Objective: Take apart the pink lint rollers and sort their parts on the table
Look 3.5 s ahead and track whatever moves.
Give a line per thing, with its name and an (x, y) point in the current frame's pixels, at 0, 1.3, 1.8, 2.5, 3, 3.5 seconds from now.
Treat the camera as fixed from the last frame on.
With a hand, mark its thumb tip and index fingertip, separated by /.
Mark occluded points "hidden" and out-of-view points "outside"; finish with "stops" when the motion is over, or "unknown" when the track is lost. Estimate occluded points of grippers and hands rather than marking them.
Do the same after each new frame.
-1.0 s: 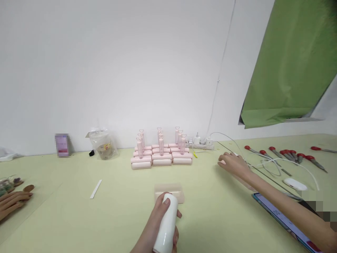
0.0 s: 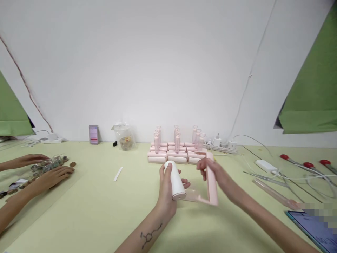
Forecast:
white adhesive lint roll: (175, 180) (182, 203) (182, 215) (174, 226) (176, 223) (177, 199)
pink lint roller frame: (211, 181) (192, 214) (185, 225) (175, 242) (178, 236) (186, 194)
left hand: (171, 164)/(171, 163) (192, 228)/(184, 187) (181, 222)/(180, 216) outside/(185, 221) (180, 248)/(188, 223) (180, 192)/(171, 174)
right hand: (206, 159)/(201, 171) (194, 201)/(199, 206) unknown

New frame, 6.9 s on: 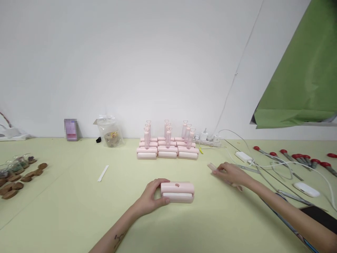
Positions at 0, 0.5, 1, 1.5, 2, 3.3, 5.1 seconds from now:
pink lint roller frame: (177, 188) (178, 189) (179, 189) (176, 191) (179, 193) (183, 192) (186, 193)
translucent pink handle tube: (219, 171) (177, 177) (173, 176) (178, 176) (188, 179) (183, 176) hidden
pink end cap with loop: hidden hidden hidden hidden (239, 185) (184, 158) (188, 154)
left hand: (169, 201)/(169, 184) (170, 202)/(169, 183) (169, 203)/(166, 179) (169, 208)/(166, 188) (183, 184)/(168, 152) (170, 163)/(186, 177) (188, 171)/(184, 178)
right hand: (214, 172)/(219, 173) (182, 174)/(184, 171) (180, 178)/(185, 172) (183, 182)/(181, 173) (230, 186)/(232, 187) (176, 161)/(188, 166) (170, 169)/(168, 175)

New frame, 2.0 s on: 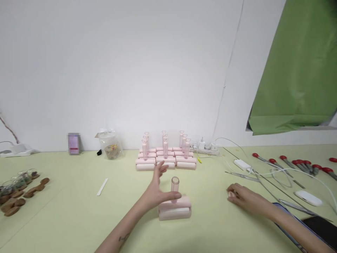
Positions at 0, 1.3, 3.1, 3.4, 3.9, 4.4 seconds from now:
white adhesive lint roll: (175, 212) (177, 211) (179, 212) (180, 213) (182, 216) (169, 205)
pink lint roller frame: (175, 204) (178, 203) (181, 204) (182, 206) (184, 208) (170, 197)
translucent pink roller cover: (175, 216) (177, 215) (178, 216) (179, 217) (181, 219) (170, 209)
translucent pink handle tube: (175, 188) (177, 190) hidden hidden hidden (170, 182)
pink end cap with loop: (231, 194) (176, 174) (177, 176) (177, 177) (176, 179) (169, 168)
left hand: (178, 195)/(164, 163) (164, 174)/(182, 188) (181, 182)/(180, 189) (182, 182)/(180, 190) (179, 186)/(178, 196) (163, 165)/(174, 171)
right hand: (229, 196)/(231, 197) (171, 171)/(181, 176) (164, 180)/(163, 186) (175, 178)/(175, 185) (175, 176)/(178, 193) (176, 203)/(173, 194)

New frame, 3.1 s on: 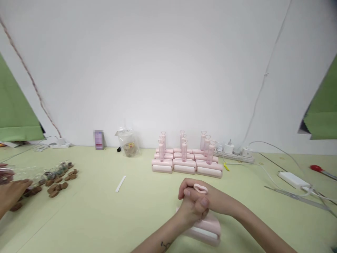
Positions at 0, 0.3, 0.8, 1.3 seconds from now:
white adhesive lint roll: (203, 233) (204, 236) (207, 239) (190, 219)
pink lint roller frame: (206, 224) (208, 227) (210, 230) (190, 209)
translucent pink roller cover: (202, 239) (203, 241) (205, 244) (191, 224)
pink end cap with loop: (201, 188) (201, 191) (201, 194) (190, 176)
left hand: (207, 198)/(204, 203) (209, 199)/(204, 204) (205, 203)/(201, 211) (183, 172)/(197, 180)
right hand: (185, 191)/(184, 198) (199, 192)/(199, 200) (200, 191)/(203, 213) (198, 218)/(194, 205)

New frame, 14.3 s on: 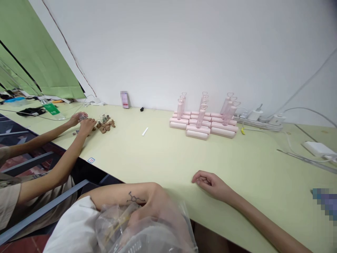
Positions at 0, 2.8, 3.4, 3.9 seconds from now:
clear plastic bag with food container: hidden (137, 112) (148, 104) (148, 104)

